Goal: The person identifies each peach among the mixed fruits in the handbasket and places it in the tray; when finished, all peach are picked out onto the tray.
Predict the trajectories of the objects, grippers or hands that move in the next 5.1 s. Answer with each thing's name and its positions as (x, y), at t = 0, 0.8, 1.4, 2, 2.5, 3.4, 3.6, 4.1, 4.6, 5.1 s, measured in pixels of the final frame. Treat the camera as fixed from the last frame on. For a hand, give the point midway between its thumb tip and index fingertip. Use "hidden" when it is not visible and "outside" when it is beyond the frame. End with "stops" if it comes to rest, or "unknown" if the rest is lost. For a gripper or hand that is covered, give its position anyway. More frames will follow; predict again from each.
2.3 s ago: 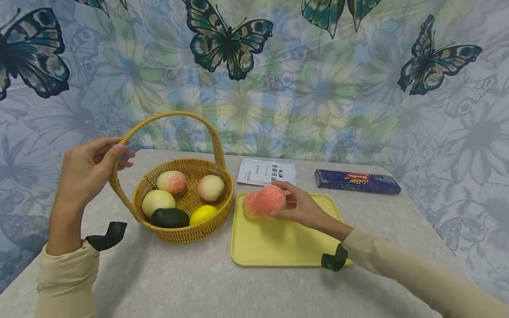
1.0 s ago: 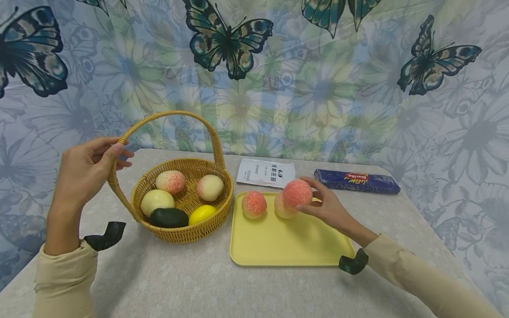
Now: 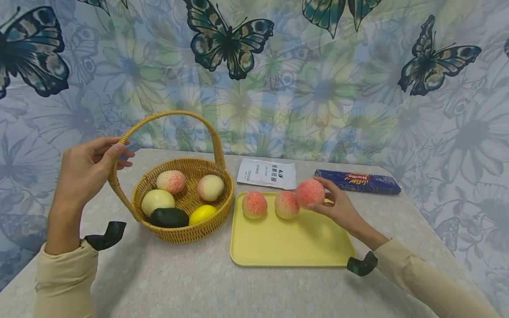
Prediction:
pink peach: (310, 194) (317, 198) (322, 199) (321, 202) (319, 203) stops
right hand: (304, 191) (312, 195) (315, 197) (316, 200) (314, 200) (313, 200) (313, 200) (314, 195) (306, 185) (281, 177)

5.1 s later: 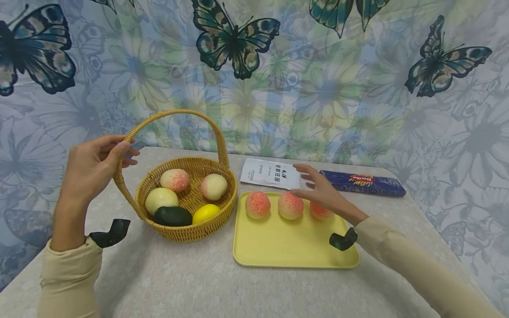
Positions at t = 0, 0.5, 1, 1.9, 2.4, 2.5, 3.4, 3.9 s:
right hand: (285, 178) (261, 171) (241, 168) (211, 169) (203, 175) (203, 176) (201, 176) (198, 177)

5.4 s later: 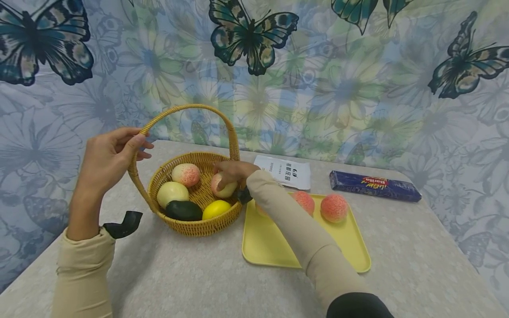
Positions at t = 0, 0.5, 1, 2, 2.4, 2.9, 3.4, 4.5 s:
pink and cream peach: (224, 185) (223, 185) (221, 188) (224, 185) (225, 186) (227, 186) (233, 188) (257, 206)
right hand: (209, 181) (213, 184) (210, 186) (215, 181) (217, 181) (220, 180) (227, 184) (251, 202)

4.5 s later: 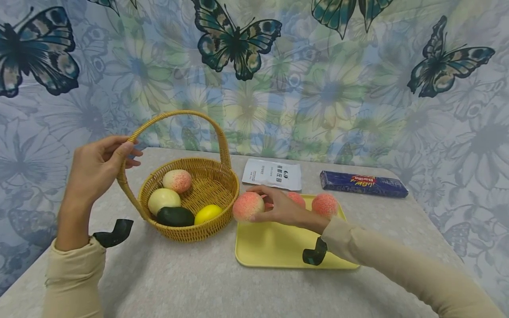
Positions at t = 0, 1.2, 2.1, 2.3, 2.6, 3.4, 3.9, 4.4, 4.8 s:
pink and cream peach: (248, 208) (259, 233) (260, 235) (260, 235) (261, 235) (259, 239) stops
right hand: (242, 204) (252, 229) (253, 231) (253, 231) (253, 231) (251, 221) (241, 213) (224, 202) (211, 192)

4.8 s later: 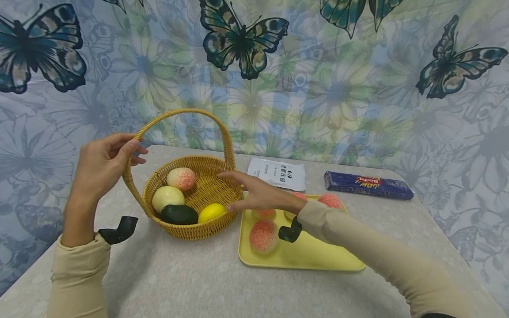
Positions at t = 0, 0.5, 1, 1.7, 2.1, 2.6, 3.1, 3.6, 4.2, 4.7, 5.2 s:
pink and cream peach: (181, 179) (181, 179) (181, 179) (181, 179) (181, 179) (181, 179) (181, 177) (183, 178) (193, 184) (197, 188) (197, 186)
right hand: (215, 190) (199, 183) (189, 175) (178, 163) (179, 159) (180, 157) (176, 168) (179, 174) (185, 175) (187, 182) (188, 184)

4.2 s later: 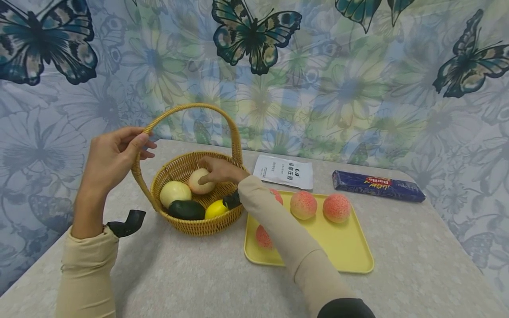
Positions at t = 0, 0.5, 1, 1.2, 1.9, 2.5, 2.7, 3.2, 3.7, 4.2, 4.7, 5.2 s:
pink and cream peach: (201, 181) (204, 184) (205, 183) (204, 182) (210, 178) (215, 177) (218, 177) (221, 179) (223, 183) (229, 186) (236, 188) (245, 188)
right hand: (193, 172) (195, 178) (196, 181) (195, 179) (201, 178) (206, 176) (207, 174) (211, 178) (213, 181) (220, 183) (228, 183) (238, 185)

